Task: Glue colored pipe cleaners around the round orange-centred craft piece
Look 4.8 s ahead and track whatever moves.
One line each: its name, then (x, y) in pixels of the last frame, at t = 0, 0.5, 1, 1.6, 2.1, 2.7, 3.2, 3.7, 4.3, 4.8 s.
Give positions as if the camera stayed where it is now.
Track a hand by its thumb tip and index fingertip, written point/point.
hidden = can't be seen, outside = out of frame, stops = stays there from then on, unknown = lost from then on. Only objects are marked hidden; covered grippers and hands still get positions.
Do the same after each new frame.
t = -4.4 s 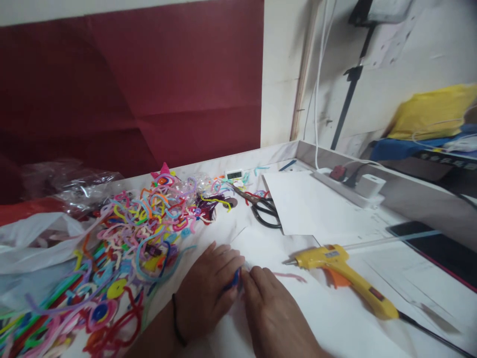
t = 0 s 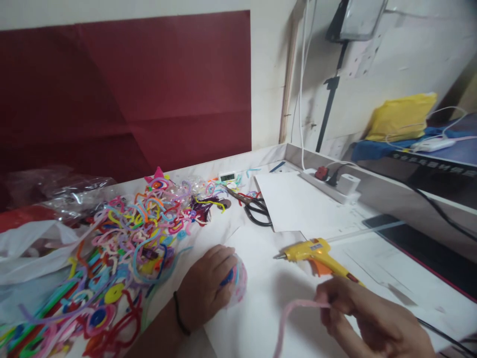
left hand: (228, 282)/(242, 262) (231, 286)/(242, 263) (233, 288)/(244, 262) (231, 285)/(242, 259) (231, 284)/(239, 258) (230, 284)/(236, 254) (228, 285)/(234, 256) (228, 285)/(236, 257) (228, 287)/(229, 254) (229, 281)/(230, 253)

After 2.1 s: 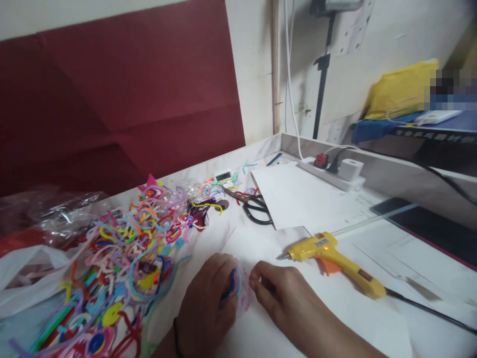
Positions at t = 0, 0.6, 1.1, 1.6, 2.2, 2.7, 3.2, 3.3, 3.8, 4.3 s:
left hand: (232, 295)/(238, 265) (231, 295)/(234, 262) (229, 296)/(232, 263) (229, 296)/(234, 264) (230, 297)/(228, 262) (230, 292)/(228, 260) (227, 295)/(229, 261) (228, 295)/(230, 263) (231, 297)/(237, 266) (228, 293)/(235, 262)
right hand: (255, 279)/(252, 290) (246, 283)/(234, 272) (244, 282)/(231, 266) (243, 283)/(229, 267) (244, 283)/(231, 264) (253, 282)/(244, 285) (269, 283)/(259, 290) (270, 285)/(262, 292) (275, 278)/(276, 293) (339, 268)/(346, 273)

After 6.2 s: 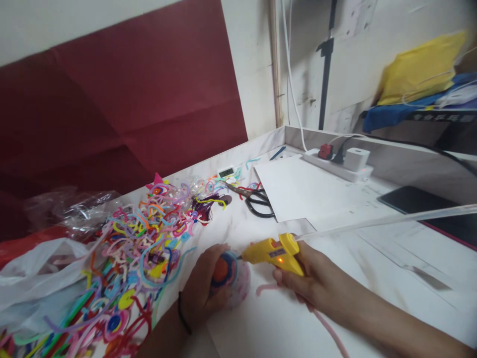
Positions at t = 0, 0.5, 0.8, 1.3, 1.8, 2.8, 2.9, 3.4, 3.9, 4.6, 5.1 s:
yellow hot glue gun: (279, 255) (281, 259) (284, 265) (280, 255) (285, 268) (284, 267) (284, 270) (285, 273) (279, 256) (284, 269) (288, 279)
right hand: (272, 269)/(281, 266) (275, 275)/(279, 272) (279, 280)/(280, 278) (275, 269)/(278, 266) (280, 285)/(280, 279) (282, 282)/(279, 278) (283, 285)/(279, 282) (284, 288)/(280, 284) (277, 271)/(276, 266) (282, 283)/(279, 281) (288, 298)/(283, 290)

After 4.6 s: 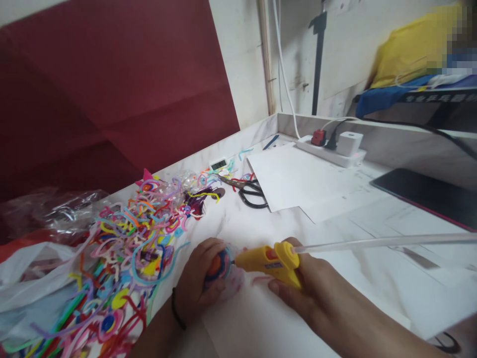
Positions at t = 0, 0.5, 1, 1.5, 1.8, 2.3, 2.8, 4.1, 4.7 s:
long pink pipe cleaner: (259, 278) (259, 278) (259, 278) (259, 278) (253, 282) (267, 345) (261, 337) (259, 356) hidden
yellow hot glue gun: (274, 262) (277, 271) (322, 240) (322, 248) stops
left hand: (224, 278)/(226, 248) (223, 278)/(225, 247) (222, 280)/(225, 249) (222, 279)/(225, 249) (222, 279)/(224, 251) (225, 281)/(224, 252) (228, 282)/(227, 252) (227, 278)/(235, 255) (228, 276)/(239, 257)
right hand: (274, 275)/(272, 272) (280, 290)/(275, 281) (317, 249)/(332, 249) (301, 264)/(296, 276) (274, 280)/(268, 288) (246, 264)/(250, 275) (243, 262)/(245, 272) (242, 275)/(237, 282) (247, 288)/(232, 276)

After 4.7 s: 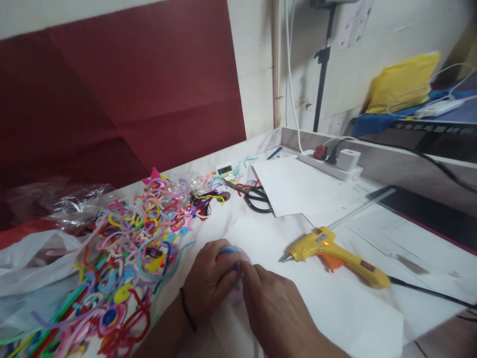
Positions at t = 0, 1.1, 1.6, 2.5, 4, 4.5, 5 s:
round orange-centred craft piece: (234, 264) (240, 268) (240, 268) (239, 269) (235, 273) stops
long pink pipe cleaner: hidden hidden hidden (238, 331) (234, 345) (226, 349) (223, 350)
left hand: (238, 271)/(248, 254) (238, 271)/(246, 257) (239, 270)/(247, 257) (238, 270)/(247, 257) (252, 311)/(246, 257) (241, 293)/(247, 264) (246, 292)/(247, 265)
right hand: (255, 284)/(240, 272) (257, 296)/(243, 296) (245, 295)/(237, 286) (244, 293)/(240, 295) (244, 289)/(250, 293) (249, 290)/(246, 307) (249, 292)/(241, 311)

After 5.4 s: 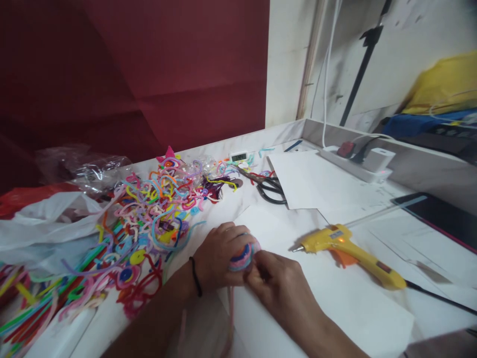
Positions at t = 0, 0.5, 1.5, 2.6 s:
long pink pipe cleaner: (231, 316) (231, 317) (240, 311) (246, 296)
left hand: (251, 271)/(257, 247) (252, 277)/(256, 245) (262, 270)/(257, 236) (257, 268)/(257, 230)
right hand: (256, 266)/(257, 280) (269, 269)/(274, 284) (276, 267)/(264, 265) (259, 247)/(253, 252)

